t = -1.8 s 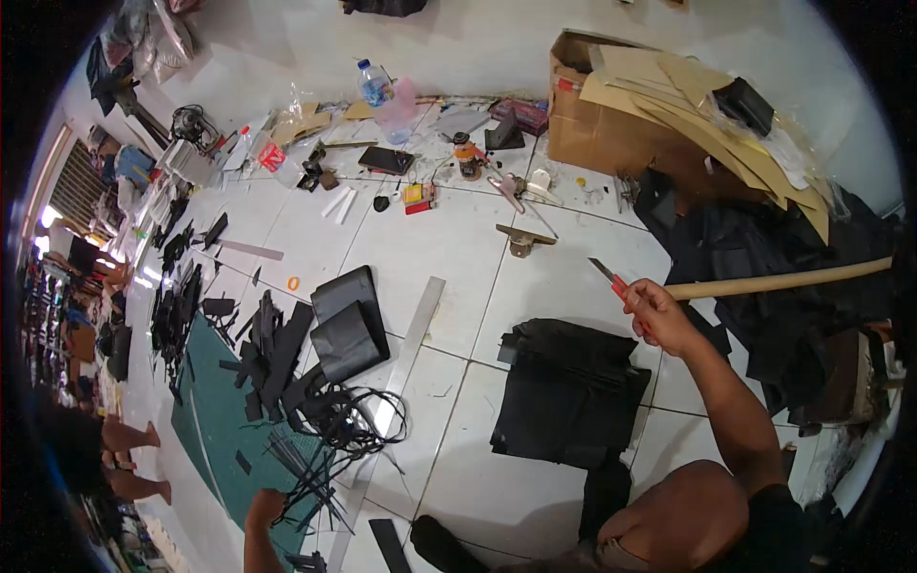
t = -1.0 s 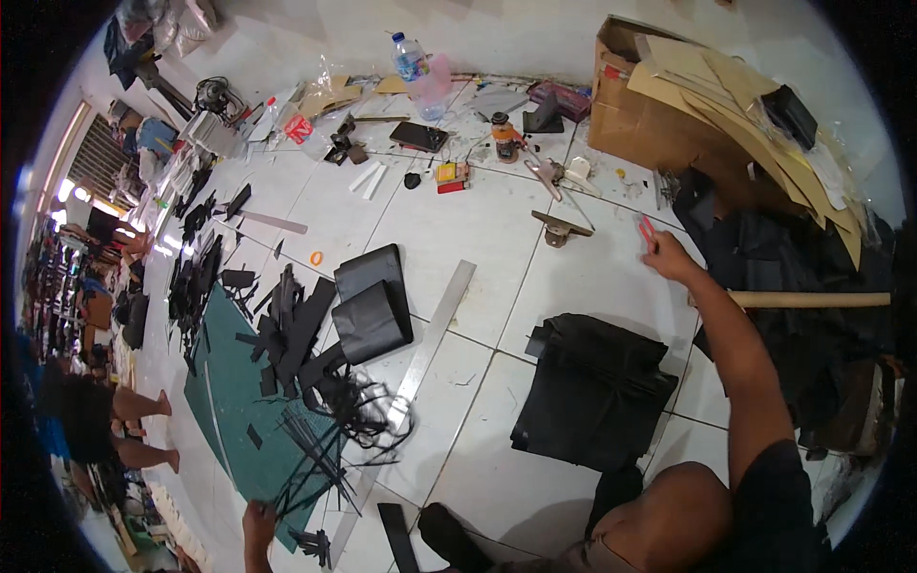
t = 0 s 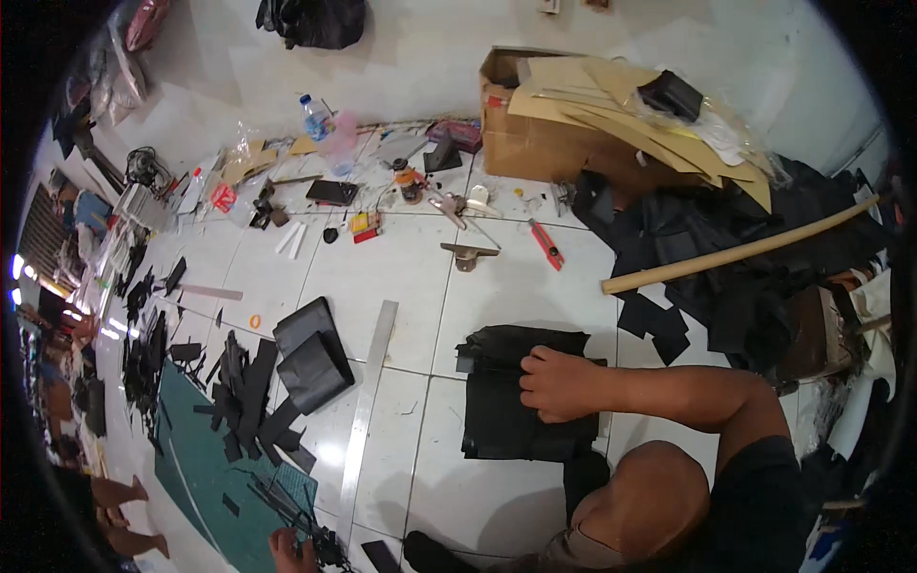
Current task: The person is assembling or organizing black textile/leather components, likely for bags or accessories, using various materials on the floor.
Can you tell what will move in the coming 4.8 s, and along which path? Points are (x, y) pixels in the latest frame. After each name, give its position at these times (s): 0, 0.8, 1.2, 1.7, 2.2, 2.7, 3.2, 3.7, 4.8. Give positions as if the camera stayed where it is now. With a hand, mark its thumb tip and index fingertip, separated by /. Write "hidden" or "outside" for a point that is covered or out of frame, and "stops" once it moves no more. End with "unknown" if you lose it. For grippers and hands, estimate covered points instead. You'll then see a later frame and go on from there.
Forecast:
tied stack of black leather panels: (527, 397) (527, 397) (518, 397) (513, 404) (529, 383) (537, 379) (535, 381) (513, 387) (516, 398)
left hand: (304, 542)/(289, 535) (371, 533)/(363, 509) (491, 467)/(486, 458) (474, 451)/(480, 436) (470, 388)/(481, 385) (484, 378)/(487, 386) (483, 391)/(481, 391) (432, 381)/(462, 386) (441, 380)/(466, 382)
right hand: (546, 410)/(543, 398) (521, 413)/(501, 372) (525, 339)/(530, 335) (546, 332)/(539, 336) (602, 343)/(576, 358) (607, 333)/(579, 339) (601, 363)/(574, 368) (581, 347)/(555, 355) (563, 275)/(585, 244)

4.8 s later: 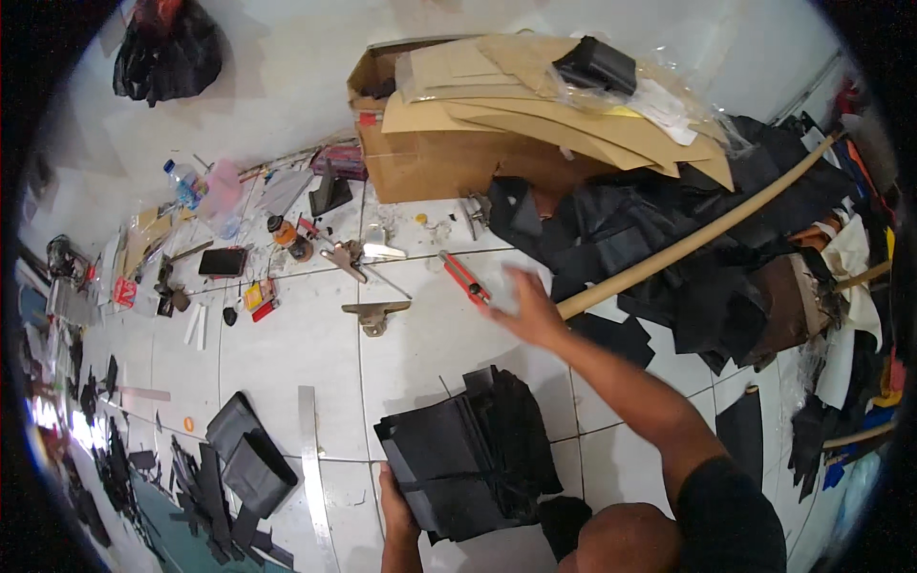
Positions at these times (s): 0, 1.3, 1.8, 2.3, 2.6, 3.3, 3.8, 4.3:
red utility knife: (466, 279) (466, 279) (466, 279) (466, 279) (466, 279) (387, 298) (327, 292) (327, 292)
large metal bulldog clip: (375, 315) (375, 315) (375, 315) (375, 315) (375, 315) (348, 322) (283, 325) (283, 325)
small dark metal tool: (476, 211) (341, 223) stops
black leather scrap: (516, 212) (516, 212) (548, 200) (606, 216) (578, 235) stops
left hand: (379, 464)/(407, 454) (411, 484)/(420, 474) (416, 507)/(416, 489) (409, 509)/(417, 497) (401, 516)/(413, 498) (412, 517)/(415, 497) (422, 516)/(417, 495) (412, 500)/(408, 486)
right hand: (487, 312)/(507, 266) (339, 248)/(347, 207) (546, 225)/(537, 212) (598, 213)/(602, 199) (535, 240)/(537, 217) (376, 325)/(380, 294) (399, 290)/(407, 287) (541, 467)/(529, 453)

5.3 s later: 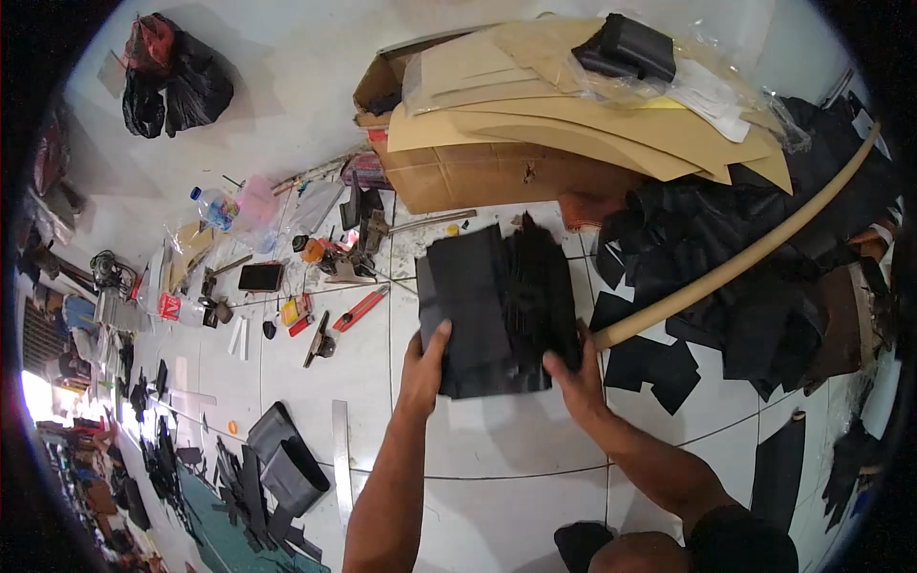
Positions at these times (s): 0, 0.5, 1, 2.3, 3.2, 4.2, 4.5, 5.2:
tied stack of black leather panels: (497, 308) (489, 256) stops
folded black leather sheets: (288, 458) (288, 458) (288, 458) (279, 458) (232, 510) (290, 466) (251, 414) (787, 329)
left hand: (443, 324)/(433, 330) (406, 316)/(391, 298) (341, 572)/(326, 556) (294, 474)/(295, 472) (227, 513)/(227, 484) (302, 479)/(290, 470) (264, 458)/(225, 433) (319, 468)/(324, 464)
right hand: (547, 356)/(574, 320) (546, 280)/(561, 267) (522, 408)/(514, 377) outside/(223, 566) (236, 505)/(264, 485) (298, 461)/(285, 444) (279, 422)/(275, 403) (831, 340)/(837, 298)

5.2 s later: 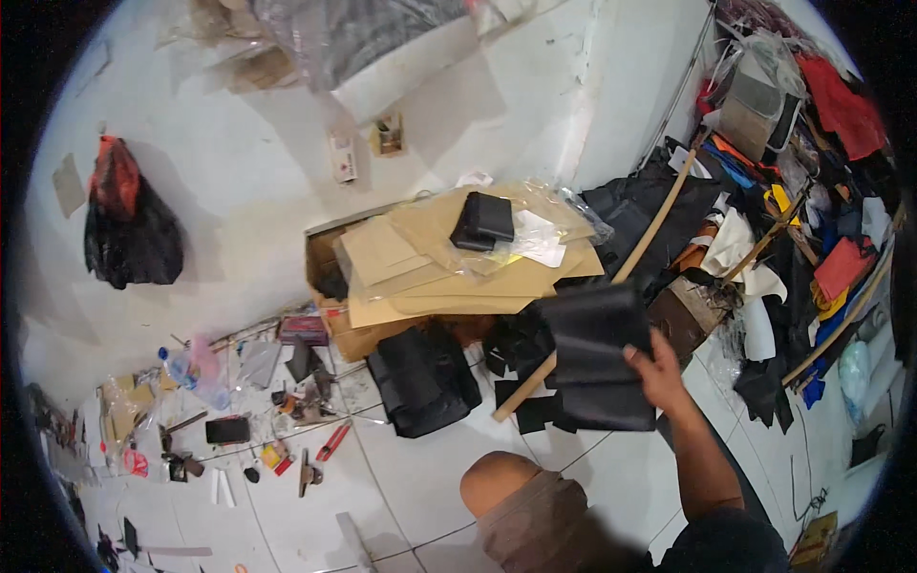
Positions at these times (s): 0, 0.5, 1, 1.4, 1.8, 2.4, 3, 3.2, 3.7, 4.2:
folded black leather sheets: (599, 358) (677, 110) (630, 176) hidden hidden hidden hidden hidden hidden hidden
long steel ruler: (355, 544) (355, 544) (355, 544) (355, 544) (355, 544) (355, 544) outside outside outside outside
right hand: (627, 350)/(629, 329) (704, 109)/(707, 115) (624, 198)/(621, 209) (430, 439)/(420, 434) (442, 530)/(419, 523) (440, 558)/(419, 546) (452, 550)/(433, 535) (455, 556)/(435, 541) outside/(435, 561) outside

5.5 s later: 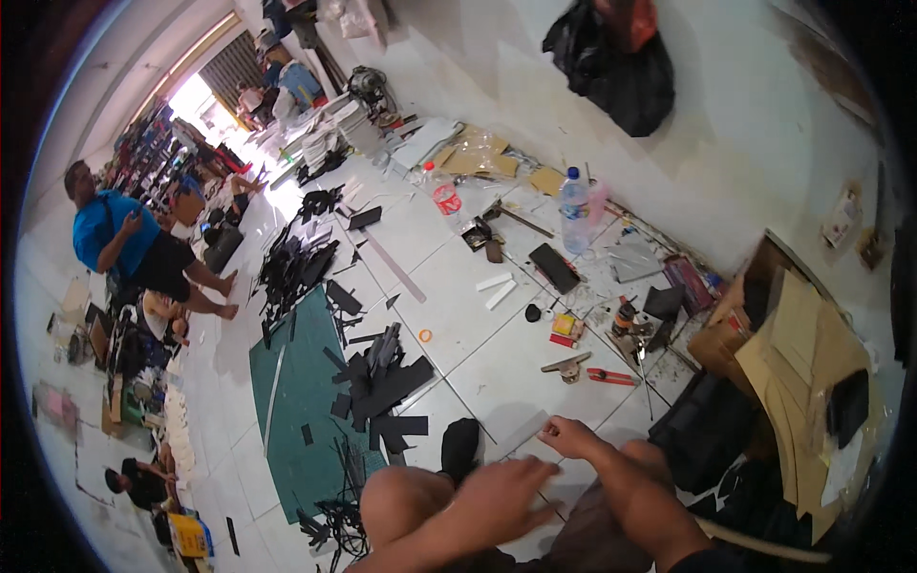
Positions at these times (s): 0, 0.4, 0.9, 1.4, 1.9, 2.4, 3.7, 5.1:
white rectangular bar: (493, 281) (493, 281) (493, 281) (493, 281) (493, 281) (497, 286) (517, 283) (516, 290)
white rectangular bar: (500, 295) (500, 295) (500, 295) (500, 295) (500, 295) hidden hidden (520, 295)
left hand: (555, 505)/(554, 473) (564, 472)/(573, 442) (603, 410)/(615, 389) (591, 371)/(598, 361) (493, 344)/(489, 329) (437, 374)/(443, 349) (449, 385)/(458, 352) (444, 393)/(456, 358)
right hand: (538, 438)/(546, 432) (583, 434)/(591, 427) (582, 452)/(602, 444) (582, 345)/(597, 339) (526, 358)/(532, 351) (522, 301)/(502, 287) (531, 300)/(523, 288) (537, 303)/(531, 288)

